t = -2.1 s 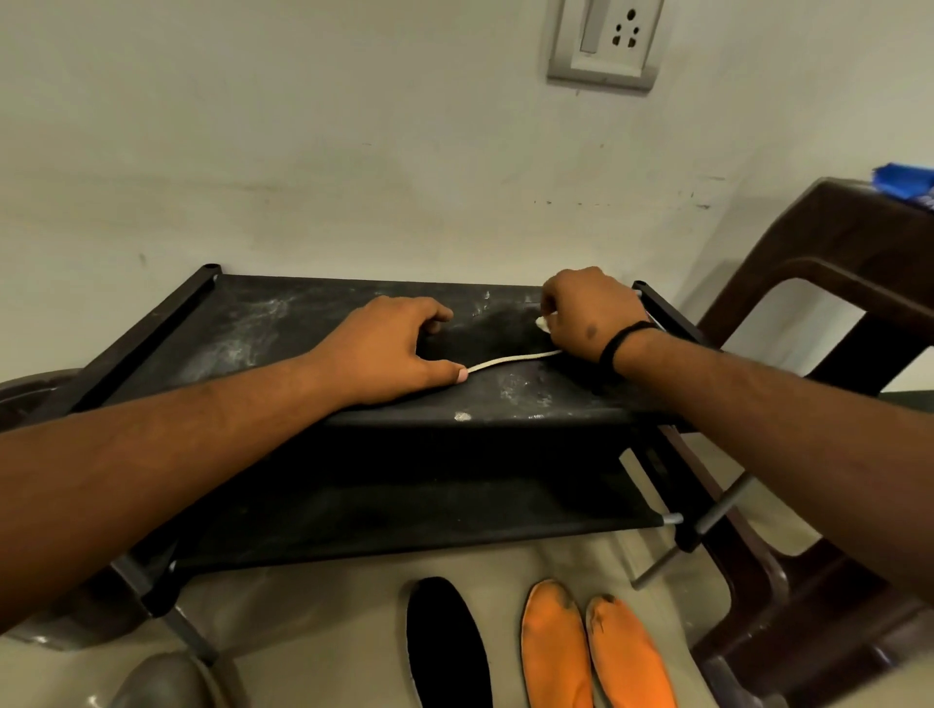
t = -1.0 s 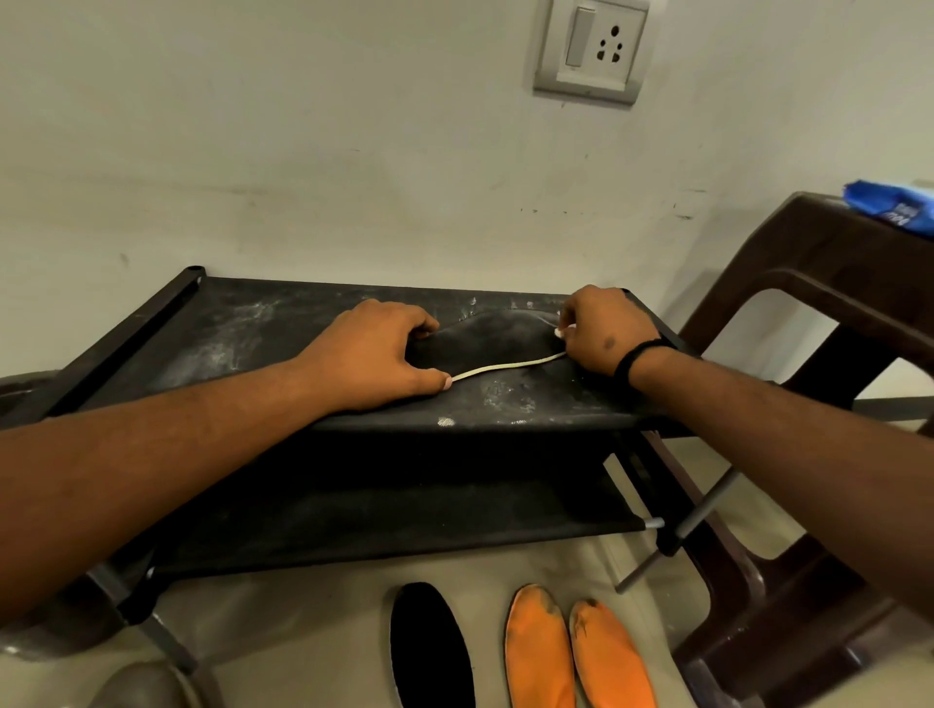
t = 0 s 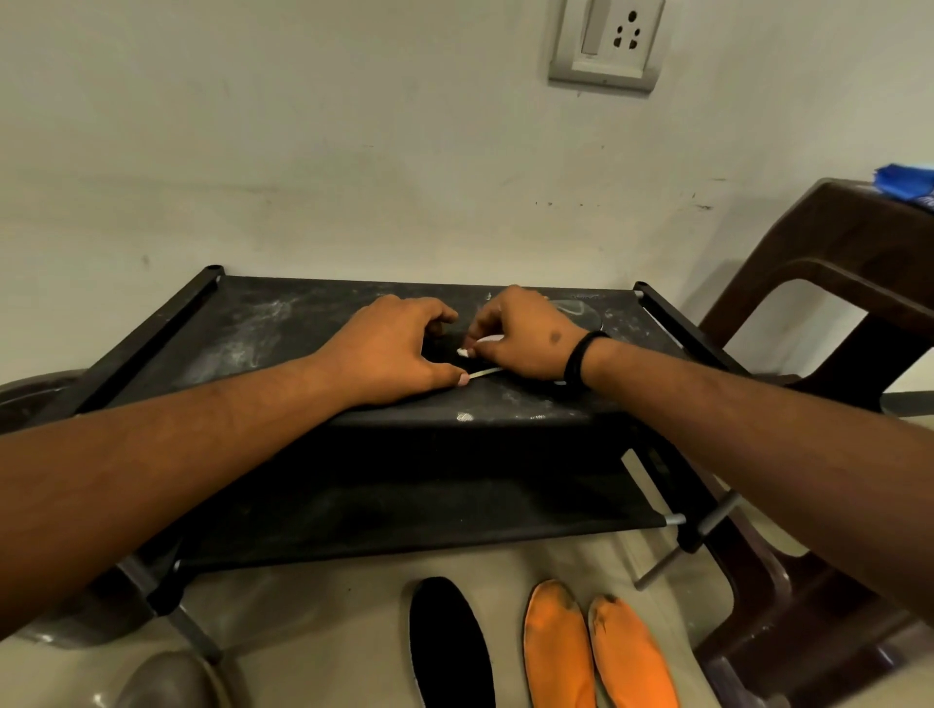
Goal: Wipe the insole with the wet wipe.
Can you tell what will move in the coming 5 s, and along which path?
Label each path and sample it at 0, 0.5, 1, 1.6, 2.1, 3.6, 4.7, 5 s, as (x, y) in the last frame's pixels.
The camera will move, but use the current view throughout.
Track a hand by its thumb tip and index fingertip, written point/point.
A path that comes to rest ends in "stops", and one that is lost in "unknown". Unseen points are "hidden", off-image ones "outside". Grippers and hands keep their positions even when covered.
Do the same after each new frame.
white wet wipe: (479, 345) (492, 316) (456, 344) (489, 359) (537, 336) (511, 328) (517, 354) (533, 353)
left hand: (468, 376)/(458, 309) (470, 376)/(457, 305) (469, 374)/(457, 295) (470, 376)/(457, 294) (468, 376)/(457, 298) (487, 376)/(475, 291) stops
right hand: (474, 345)/(474, 348) (480, 320)/(481, 317) (461, 339)/(453, 338) (486, 356)/(477, 361) (530, 339)/(522, 343) (518, 324)/(507, 323) (520, 340)/(509, 342) (523, 344)/(514, 347)

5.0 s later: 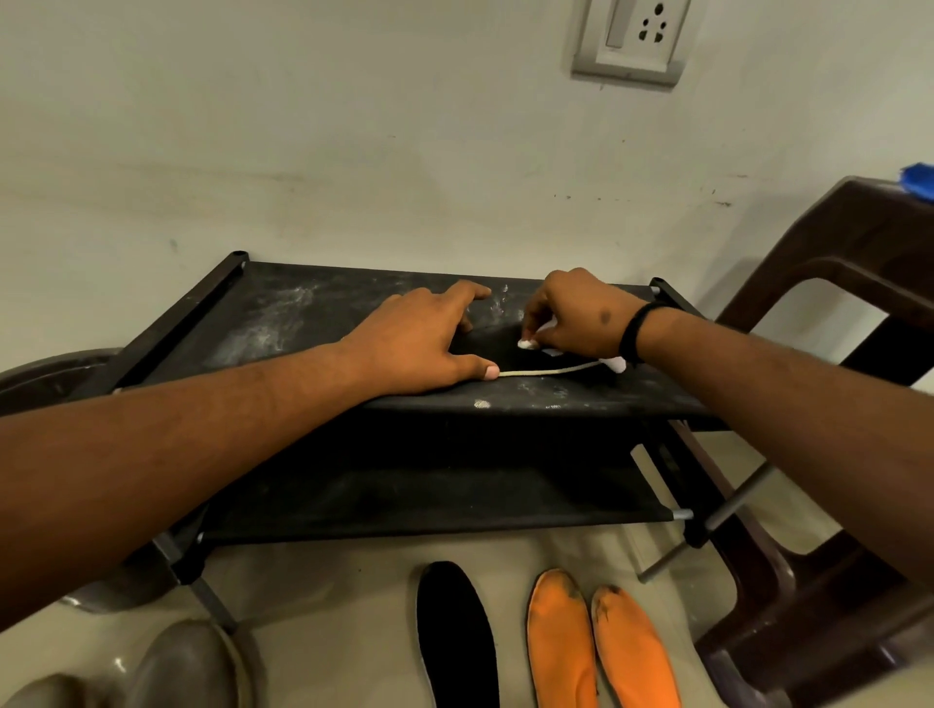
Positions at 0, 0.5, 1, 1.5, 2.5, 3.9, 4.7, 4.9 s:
white wet wipe: (546, 345) (538, 333) (552, 354) (593, 371) (482, 341) (604, 326) (563, 359) (578, 344)
left hand: (500, 367)/(491, 284) (497, 370)/(490, 286) (499, 372)/(490, 287) (500, 371)/(490, 286) (497, 371)/(490, 287) (540, 359)/(502, 303) (547, 374)/(517, 295) (545, 373)/(517, 296)
right hand: (536, 335)/(527, 338) (538, 336)/(532, 337) (550, 345)/(542, 350) (545, 354)/(542, 359) (486, 338)/(486, 342) (591, 323)/(579, 324) (554, 360)/(553, 365) (572, 348)/(570, 350)

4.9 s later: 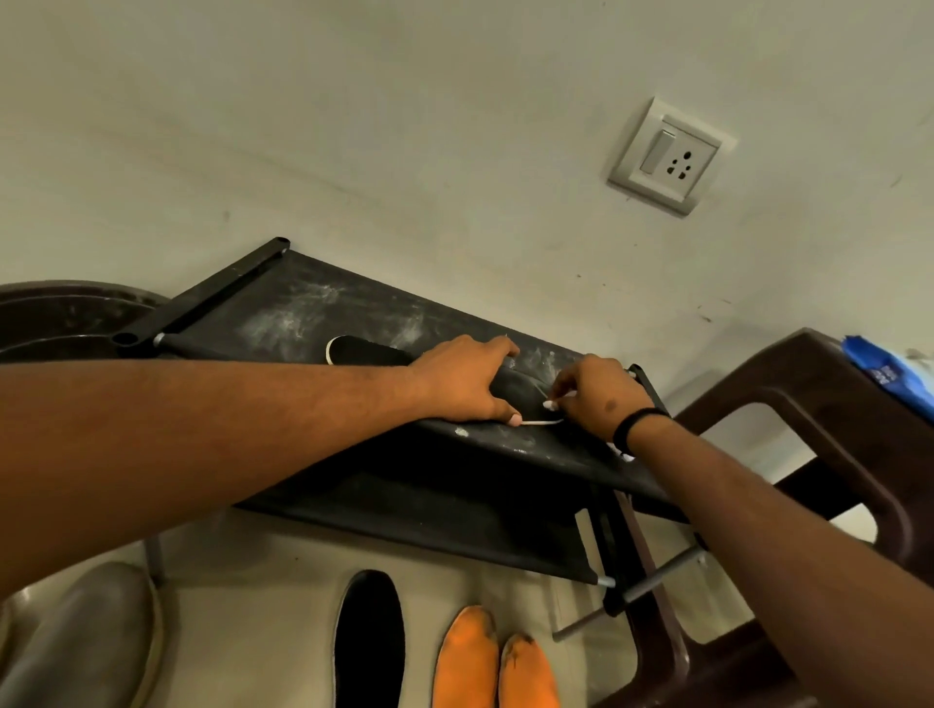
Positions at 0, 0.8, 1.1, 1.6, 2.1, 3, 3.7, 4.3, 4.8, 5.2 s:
white wet wipe: (556, 404) (605, 429) (571, 379) (563, 407) (534, 377) (512, 378) (604, 424) (575, 424) (547, 400) (550, 415)
right hand: (550, 406)/(548, 407) (573, 412)/(569, 413) (580, 365)/(568, 366) (546, 390)/(537, 387) (543, 370)/(544, 363) (519, 375)/(511, 377) (563, 397)/(569, 398) (549, 399)/(552, 401) (539, 396)/(544, 394) (535, 384)/(540, 383)

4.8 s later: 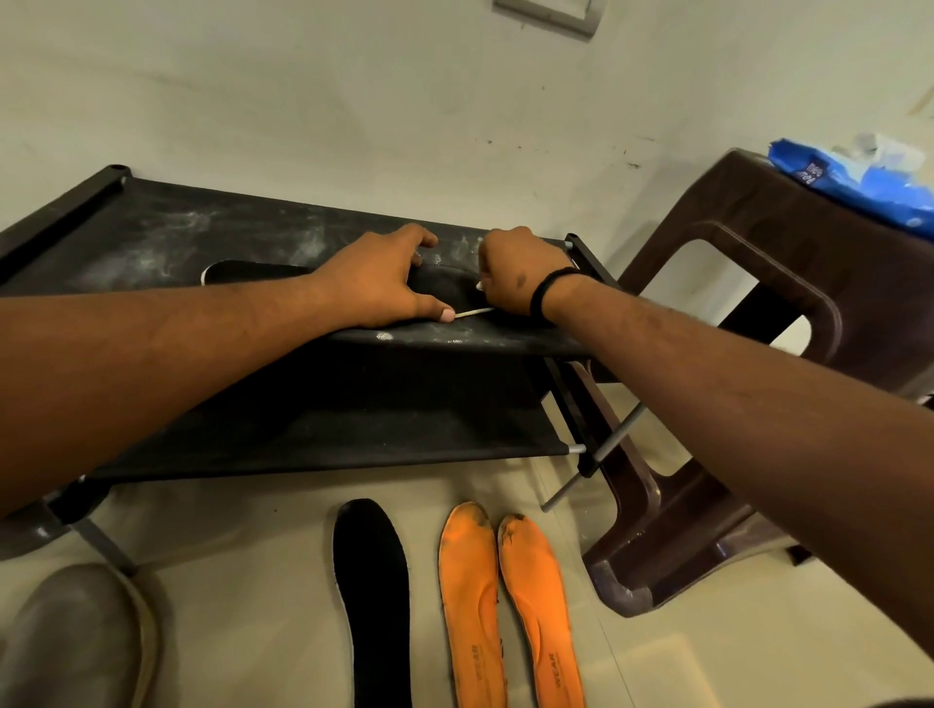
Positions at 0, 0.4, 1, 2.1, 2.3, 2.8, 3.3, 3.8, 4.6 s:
white wet wipe: (482, 286) (489, 302) (459, 273) (522, 301) (461, 270) (468, 272) (511, 312) (448, 310) (429, 272)
left hand: (454, 314)/(436, 234) (455, 312)/(436, 234) (455, 314)/(436, 233) (458, 313)/(433, 229) (458, 314)/(434, 229) (457, 313)/(430, 224) (452, 313)/(433, 220) (409, 301)/(395, 228) (400, 314)/(400, 231)
right hand: (472, 284)/(477, 281) (465, 273)/(472, 271) (459, 269)/(464, 257) (489, 278)/(490, 278) (467, 262)/(468, 256) (469, 273)/(469, 269) (481, 290)/(485, 297) (448, 296)/(452, 304) (438, 266)/(444, 254)

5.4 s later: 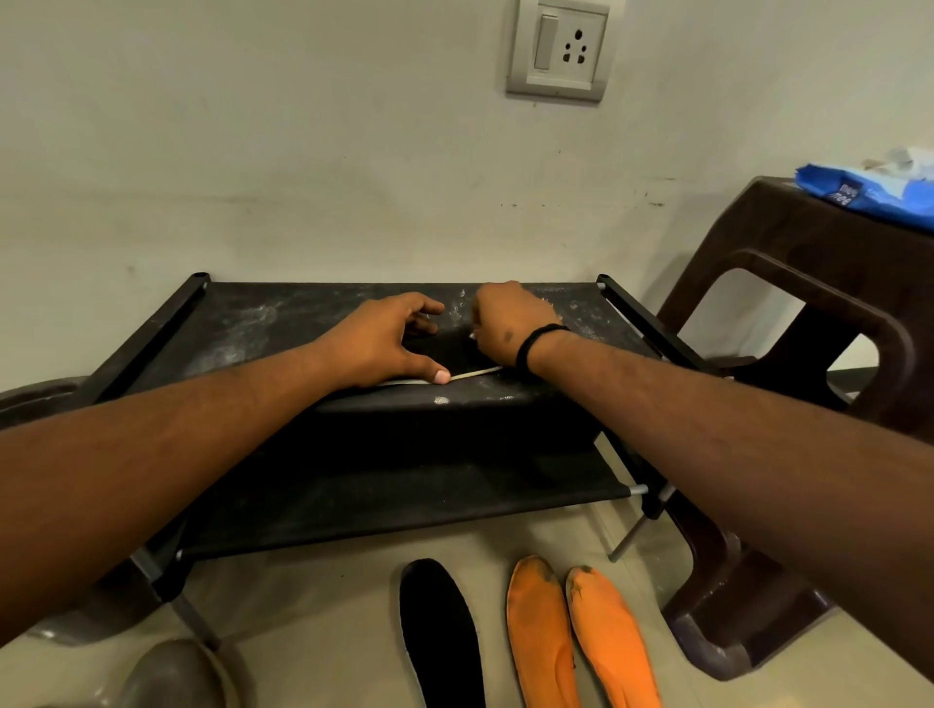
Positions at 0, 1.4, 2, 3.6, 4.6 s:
black insole with white edge: (420, 358) (419, 352) (421, 358) hidden outside
white wet wipe: (474, 336) (446, 331) (505, 327) outside outside
left hand: (447, 379)/(444, 306) (452, 374)/(402, 310) (452, 372)/(402, 306) outside outside
right hand: (473, 332)/(475, 324) (452, 326)/(455, 318) (510, 322)/(514, 316) outside outside

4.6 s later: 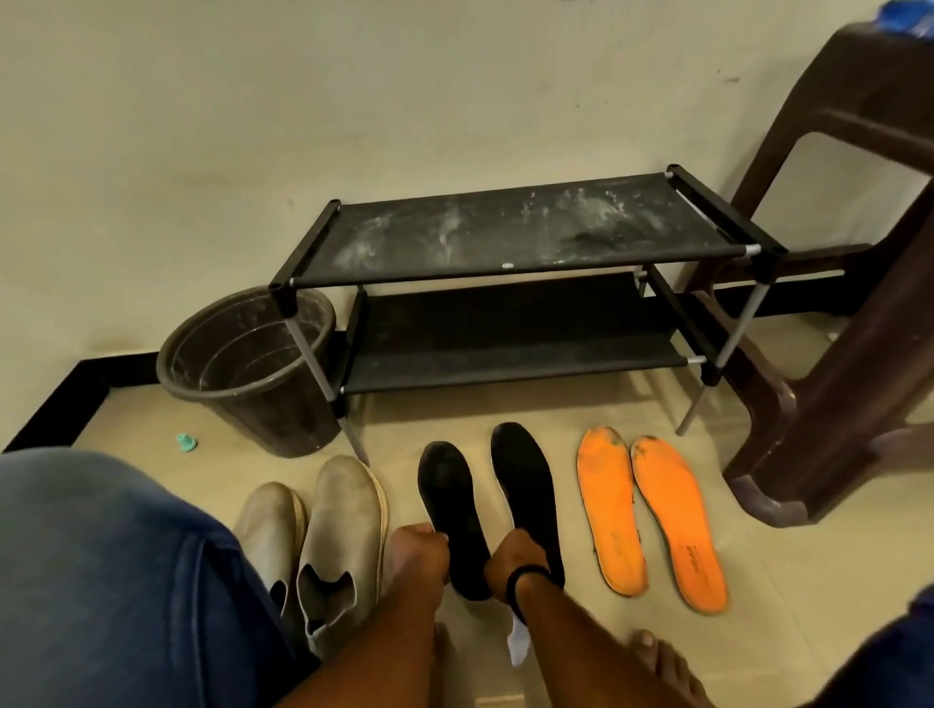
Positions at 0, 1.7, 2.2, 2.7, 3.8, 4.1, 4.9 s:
black insole with white edge: (454, 518) (442, 438) stops
white wet wipe: (518, 635) (649, 554) (755, 315) (662, 203) (623, 216) (637, 223) (599, 228)
orange insole: (610, 509) (602, 486) (604, 404) (478, 234) (496, 255) stops
left hand: (445, 544)/(446, 534) (619, 505)/(605, 521) (605, 364)/(601, 358) (509, 180)/(504, 182) (536, 235)/(532, 238) (542, 242)/(531, 239) (540, 248)/(532, 240)
right hand: (488, 558)/(508, 549) (633, 479)/(637, 480) (641, 271)/(634, 274) (610, 124)/(625, 138) (615, 192)/(597, 192) (607, 198)/(603, 198) (593, 229)/(585, 229)

